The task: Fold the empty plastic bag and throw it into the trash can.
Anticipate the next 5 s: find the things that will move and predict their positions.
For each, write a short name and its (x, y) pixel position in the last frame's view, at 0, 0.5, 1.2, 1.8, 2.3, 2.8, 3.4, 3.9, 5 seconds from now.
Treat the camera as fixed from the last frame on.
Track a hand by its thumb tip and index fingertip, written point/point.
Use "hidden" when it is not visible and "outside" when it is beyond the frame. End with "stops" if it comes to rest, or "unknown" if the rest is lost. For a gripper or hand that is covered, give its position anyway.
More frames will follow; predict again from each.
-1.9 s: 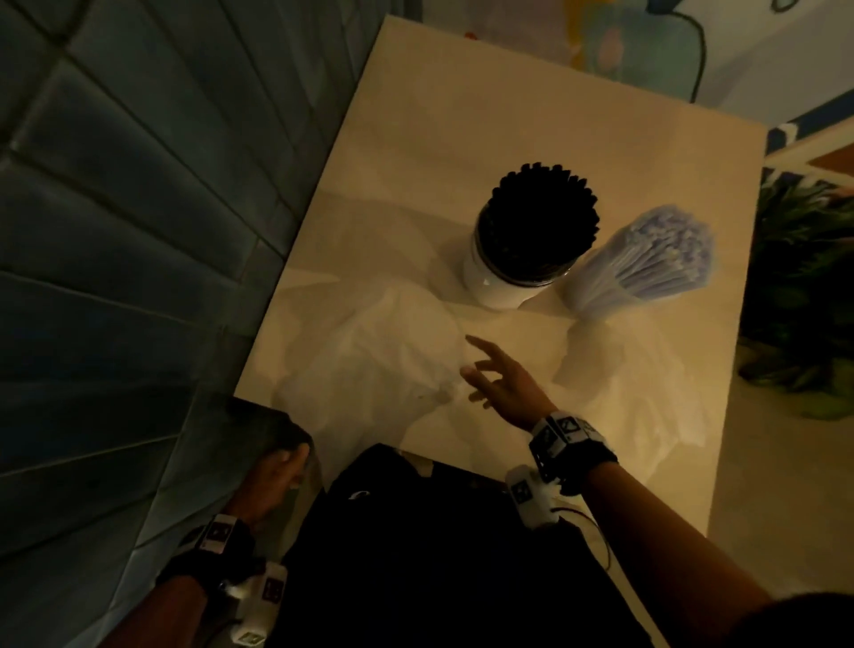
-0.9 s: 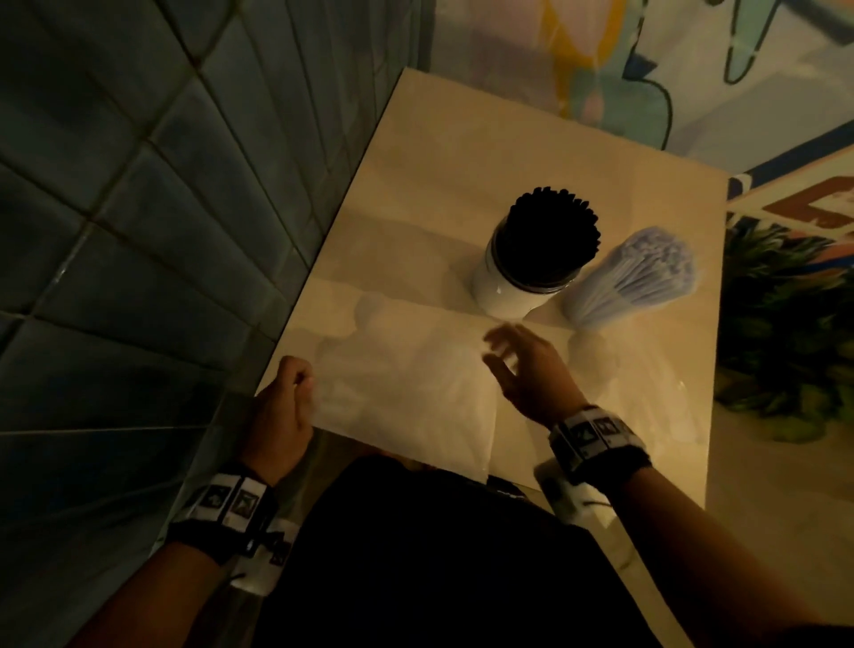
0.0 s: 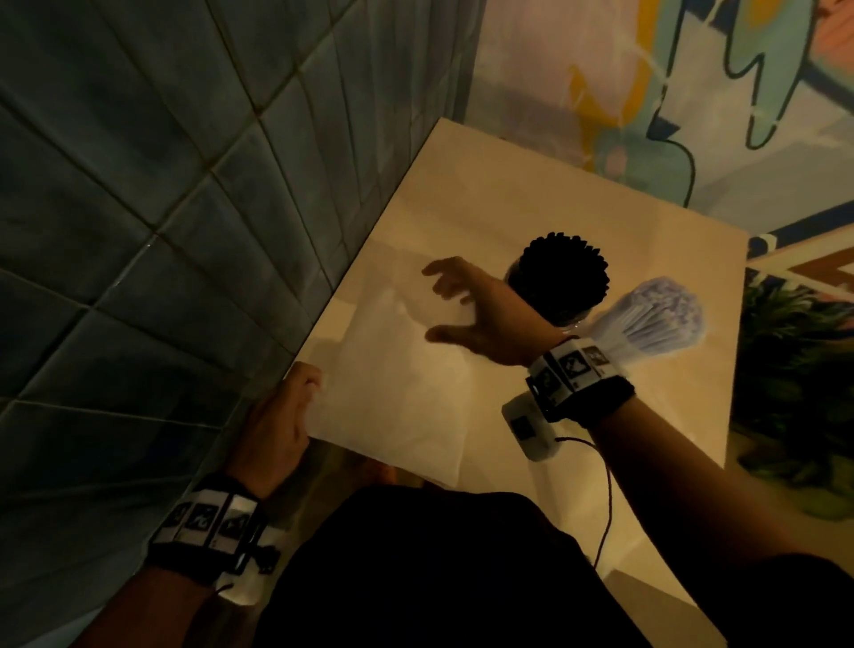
translucent plastic bag: (398, 387) (393, 390) (399, 413) (428, 399) (428, 391) (419, 349) (402, 372) (413, 361) (407, 389)
left hand: (318, 385)/(325, 392) (321, 391)/(321, 373) (359, 375)/(358, 369) (313, 357)/(302, 348) (432, 368)/(423, 314) (361, 352)/(348, 326) (325, 324)/(314, 290) (375, 336)/(368, 337) (359, 392)/(337, 366)
right hand: (427, 333)/(426, 274) (418, 377)/(414, 368) (483, 417)/(474, 338) (539, 398)/(552, 400) (433, 348)/(439, 354) (490, 334)/(479, 349) (461, 366)/(459, 326) (462, 373)/(466, 342) (555, 431)/(584, 405)

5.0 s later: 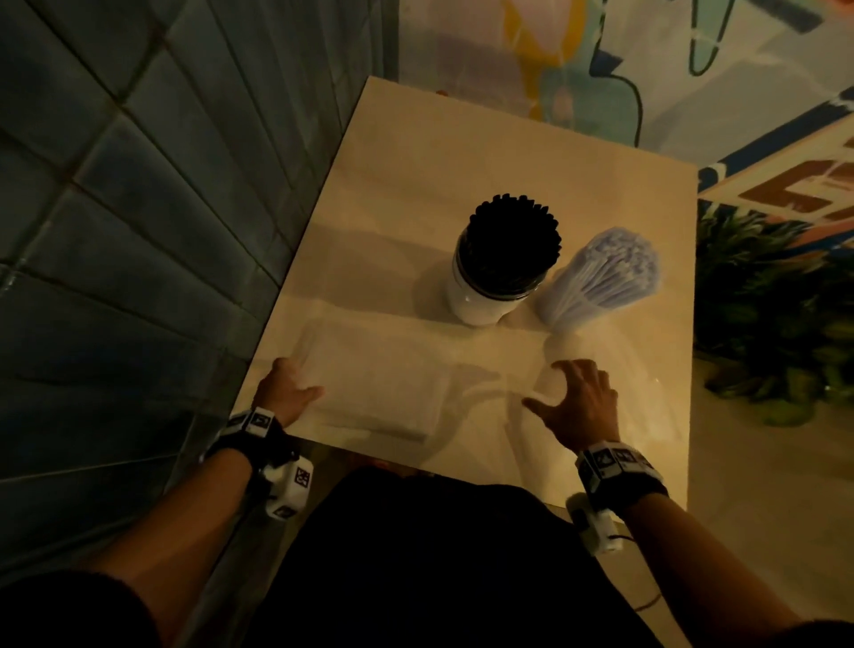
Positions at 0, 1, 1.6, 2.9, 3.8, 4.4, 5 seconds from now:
translucent plastic bag: (603, 401) (430, 402) (366, 398) (386, 398) (374, 374) (345, 403) (355, 345)
left hand: (323, 390)/(296, 366) (387, 367)/(395, 345) (299, 378)/(297, 348) (251, 349)/(275, 351) (227, 348)/(249, 363) (331, 381)/(320, 376) (313, 353)/(316, 366)
right hand: (525, 399)/(551, 368) (460, 325)/(466, 306) (466, 316)/(465, 329) (520, 292)/(517, 306) (520, 306)/(512, 309) (407, 334)/(416, 347) (454, 304)/(459, 284)

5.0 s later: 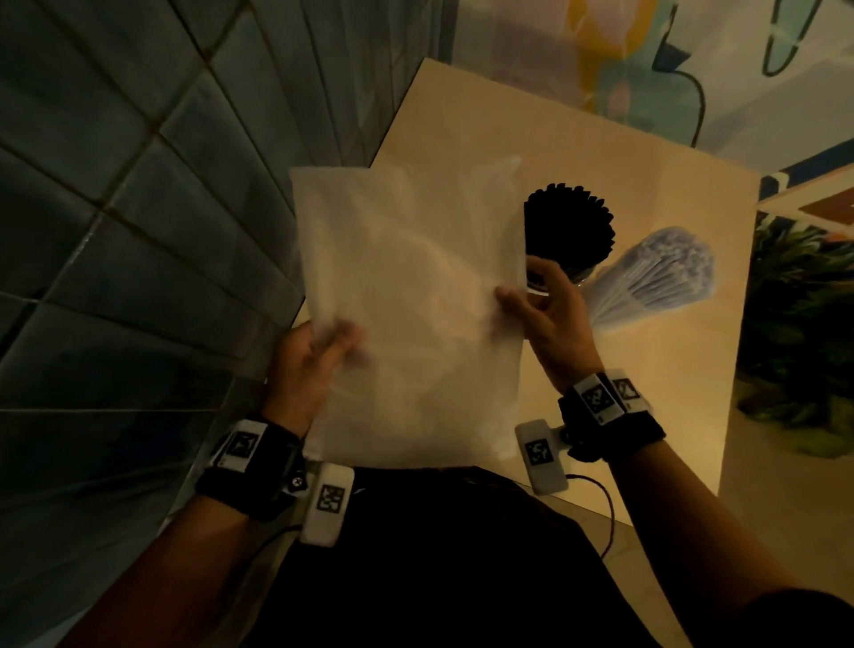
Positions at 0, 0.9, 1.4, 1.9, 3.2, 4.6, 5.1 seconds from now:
translucent plastic bag: hidden (389, 366) (389, 366) (380, 356) (484, 304) outside hidden
translucent plastic bag: (414, 314) (413, 327) (388, 349) (384, 372) (449, 318) (602, 403) hidden
left hand: (359, 324)/(362, 336) (336, 305)/(331, 309) (303, 337)/(290, 322) (356, 400)/(342, 404) (394, 368)/(399, 311) (595, 408)/(597, 387) unknown
right hand: (503, 288)/(508, 269) (483, 346)/(495, 307) (423, 329)/(422, 307) (411, 363)/(410, 343) (452, 325)/(452, 299) (617, 407)/(615, 369) unknown

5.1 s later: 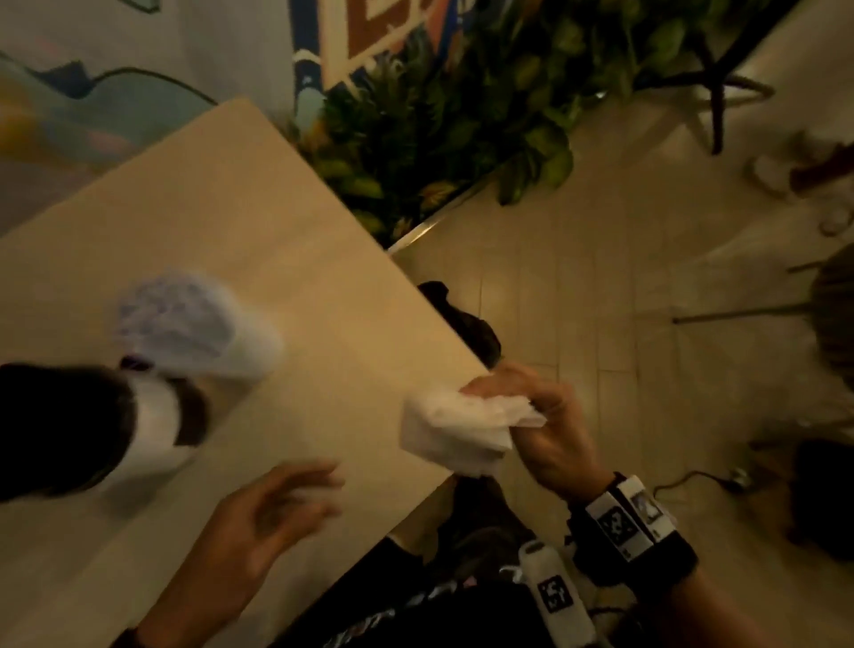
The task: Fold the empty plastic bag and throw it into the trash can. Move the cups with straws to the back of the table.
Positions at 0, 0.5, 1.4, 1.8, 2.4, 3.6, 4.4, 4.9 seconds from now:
cup of black straws: (87, 428) (87, 428) (87, 428) (87, 428) (87, 428) outside outside outside
clear cup of white wrapped straws: (194, 327) (194, 327) (194, 327) (194, 327) (194, 327) outside outside outside

